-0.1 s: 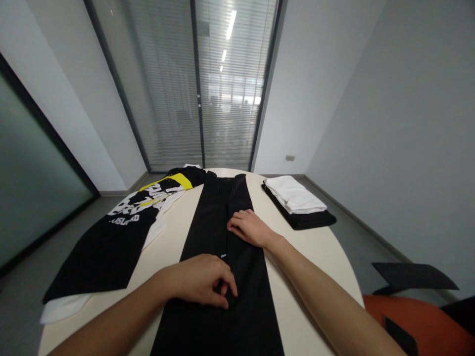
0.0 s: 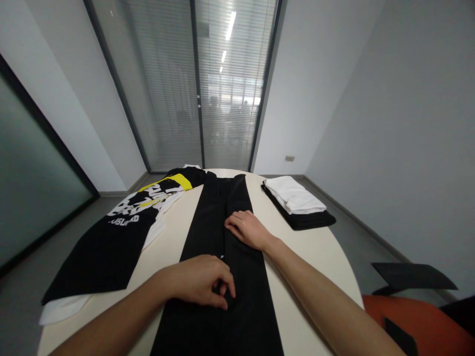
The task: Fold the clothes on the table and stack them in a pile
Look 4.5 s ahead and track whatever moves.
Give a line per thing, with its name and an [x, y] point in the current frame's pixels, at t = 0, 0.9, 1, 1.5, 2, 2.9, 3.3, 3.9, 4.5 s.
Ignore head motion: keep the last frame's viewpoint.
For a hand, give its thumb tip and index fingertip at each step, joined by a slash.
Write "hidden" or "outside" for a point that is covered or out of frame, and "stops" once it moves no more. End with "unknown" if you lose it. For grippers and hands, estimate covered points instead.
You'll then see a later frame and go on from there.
black trousers: [224, 244] [229, 263] [229, 267] [231, 266] [230, 259] [232, 262] [229, 257] [230, 248] [231, 246]
left hand: [226, 313]/[235, 302] [232, 284]/[244, 257] [231, 285]/[242, 251] [232, 273]/[241, 240] [230, 270]/[240, 237] [237, 260]/[239, 231] [231, 240]/[231, 223] [222, 241]/[224, 226] [225, 242]/[226, 227]
right hand: [228, 228]/[226, 228] [235, 230]/[231, 216] [236, 229]/[232, 219] [248, 195]/[247, 193] [247, 182]/[245, 182] [230, 197]/[233, 190] unknown

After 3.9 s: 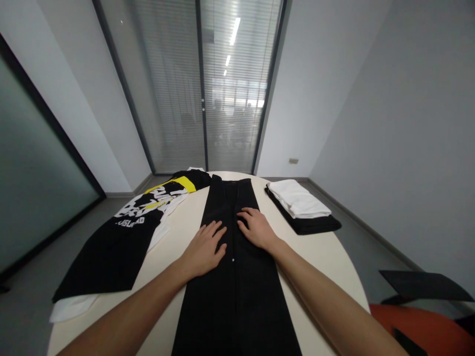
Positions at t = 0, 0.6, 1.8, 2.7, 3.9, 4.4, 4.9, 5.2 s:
black trousers: [233, 251] [234, 250] [236, 249] [234, 245] [234, 235] [235, 229] [235, 223] [235, 222]
left hand: [225, 244]/[227, 229] [228, 245]/[230, 231] [229, 272]/[243, 260] [207, 241]/[214, 231] [217, 246]/[222, 224] [214, 248]/[222, 231] [216, 257]/[222, 247] [217, 271]/[220, 257]
right hand: [238, 222]/[236, 214] [234, 241]/[230, 226] [237, 240]/[229, 226] [249, 237]/[244, 222] [235, 244]/[230, 222] [238, 243]/[234, 223] [239, 258]/[238, 254] [239, 292]/[234, 273]

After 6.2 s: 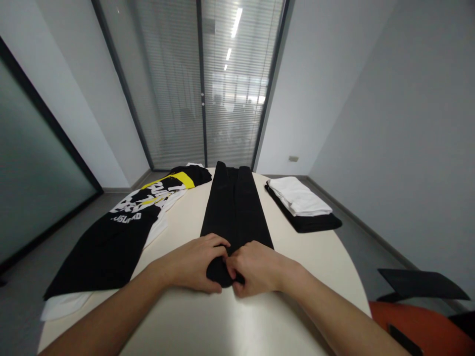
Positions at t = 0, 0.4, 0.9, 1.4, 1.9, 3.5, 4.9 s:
black trousers: [235, 220] [235, 219] [235, 220] [236, 219] [236, 219] [236, 225] [238, 231]
left hand: [217, 292]/[227, 270] [218, 294]/[225, 271] [219, 291]/[226, 270] [225, 268]/[230, 262] [228, 255]/[229, 254] [201, 262]/[208, 257] unknown
right hand: [237, 285]/[236, 280] [237, 283]/[236, 278] [235, 279]/[231, 271] [238, 274]/[236, 264] [260, 279]/[256, 262] [268, 266]/[264, 261] [260, 228]/[258, 228]

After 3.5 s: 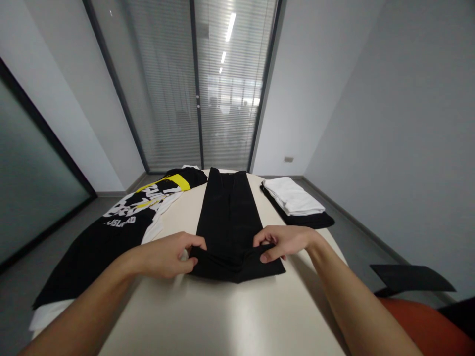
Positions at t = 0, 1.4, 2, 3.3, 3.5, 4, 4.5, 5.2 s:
black trousers: [231, 225] [233, 231] [233, 236] [234, 244] [234, 245] [234, 246] [234, 246] [236, 256]
right hand: [262, 265]/[259, 260] [255, 227]/[252, 228] [251, 229]/[250, 229] [243, 250]/[248, 241] [241, 255]/[237, 241] [233, 248]/[230, 241] [234, 242]/[234, 239] [240, 231]/[237, 232]

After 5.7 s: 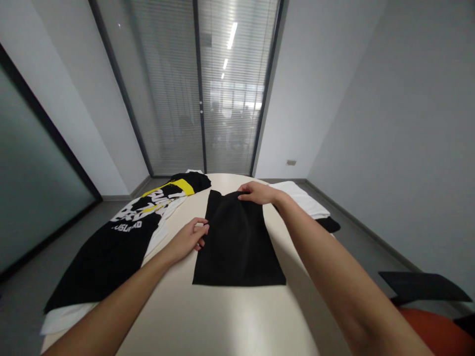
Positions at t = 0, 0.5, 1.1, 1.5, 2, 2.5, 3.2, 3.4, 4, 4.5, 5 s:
black trousers: [237, 239] [238, 238] [241, 264] [240, 278] [239, 282] [237, 269] [235, 269] [236, 265] [235, 266] [237, 272] [237, 264]
left hand: [211, 226]/[209, 225] [207, 233]/[213, 224] [214, 235]/[215, 231] [213, 243]/[215, 238] [211, 235]/[214, 232] [214, 227]/[213, 210] [209, 225]/[209, 215] [208, 223]/[207, 212] [208, 222]/[203, 218] [212, 230]/[201, 235] [209, 225]/[203, 223]
right hand: [239, 200]/[237, 200] [240, 199]/[236, 192] [256, 230]/[255, 212] [259, 237]/[257, 222] [261, 228]/[256, 224] [261, 217]/[258, 207] [252, 234]/[249, 218] [251, 230]/[249, 217] [258, 219]/[262, 210] [257, 223]/[263, 225] [262, 217]/[267, 215]

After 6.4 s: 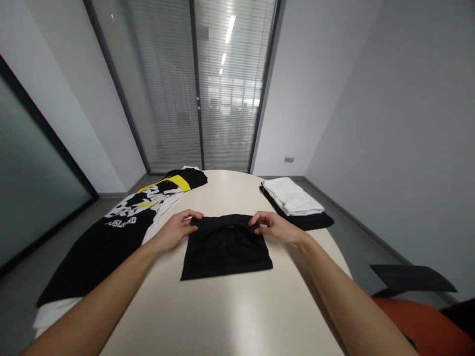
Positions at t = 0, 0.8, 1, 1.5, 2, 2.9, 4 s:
black trousers: [226, 245] [227, 240] [227, 240] [227, 242] [228, 224] stops
left hand: [202, 230]/[202, 221] [197, 238]/[204, 232] [203, 240]/[203, 238] [193, 258]/[200, 256] [202, 240]/[206, 236] [199, 239]/[203, 241] [212, 242]/[210, 242]
right hand: [254, 232]/[252, 226] [258, 240]/[247, 229] [251, 239]/[252, 233] [262, 254]/[254, 248] [250, 240]/[246, 232] [236, 244]/[230, 226] [234, 248]/[231, 239]

